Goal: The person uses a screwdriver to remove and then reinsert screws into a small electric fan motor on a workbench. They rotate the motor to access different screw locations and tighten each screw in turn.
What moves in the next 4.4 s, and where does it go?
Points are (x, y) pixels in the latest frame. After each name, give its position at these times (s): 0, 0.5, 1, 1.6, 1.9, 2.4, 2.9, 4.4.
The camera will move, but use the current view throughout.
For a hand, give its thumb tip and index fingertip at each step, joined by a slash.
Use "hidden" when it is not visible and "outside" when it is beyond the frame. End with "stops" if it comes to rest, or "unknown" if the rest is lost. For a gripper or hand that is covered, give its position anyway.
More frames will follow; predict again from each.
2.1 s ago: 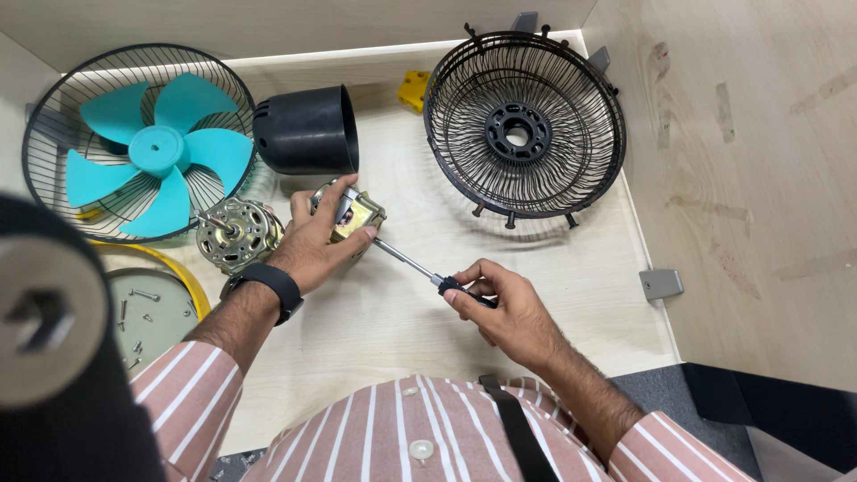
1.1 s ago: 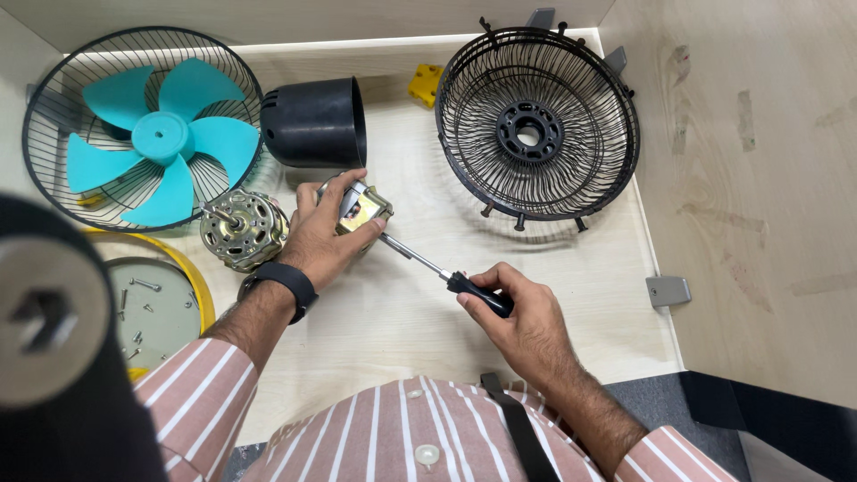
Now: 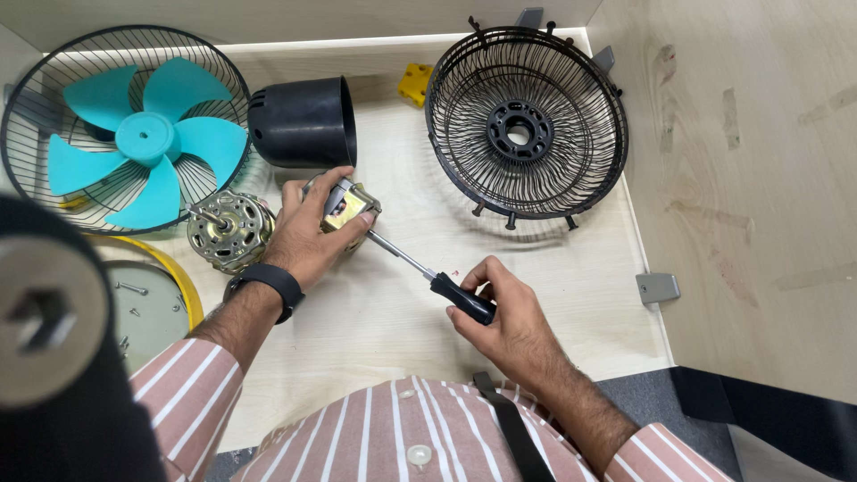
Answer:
right hand: (451, 306)/(464, 293) (448, 297)/(453, 304) (453, 288)/(452, 310) (460, 285)/(459, 289) (458, 295)/(471, 284) (445, 298)/(462, 283) (440, 312)/(453, 286) (455, 281)/(469, 280)

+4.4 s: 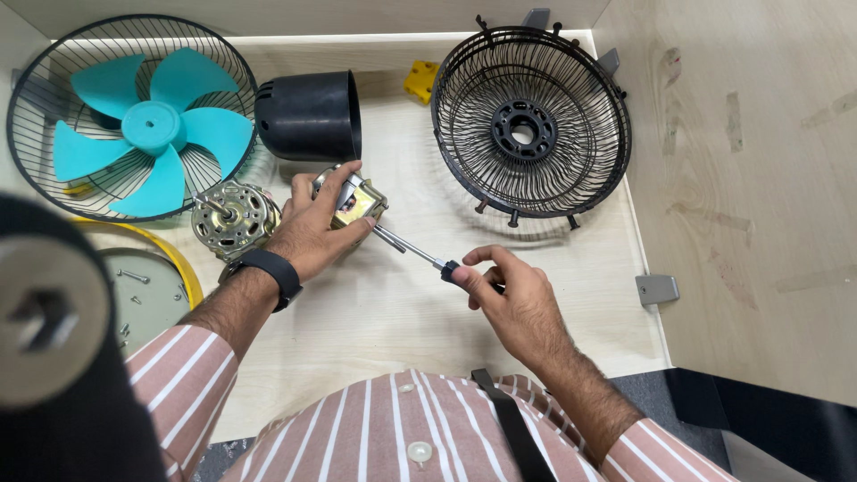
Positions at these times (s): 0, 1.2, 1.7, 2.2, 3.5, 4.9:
left hand: (373, 223)/(356, 166) (369, 224)/(352, 166) (368, 222)/(352, 164) (367, 220)/(351, 162) (367, 246)/(354, 170) (364, 245)/(352, 171)
right hand: (458, 276)/(471, 275) (445, 289)/(450, 308) (457, 288)/(467, 287) (454, 286)/(468, 274) (458, 287)/(465, 297) (448, 304)/(467, 275)

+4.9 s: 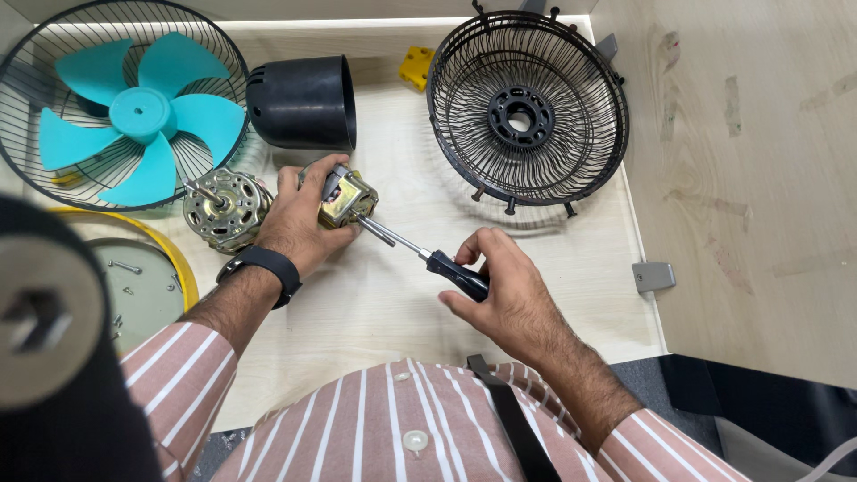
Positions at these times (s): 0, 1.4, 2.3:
right hand: (442, 293)/(461, 263) (462, 280)/(478, 246) (441, 284)/(459, 275)

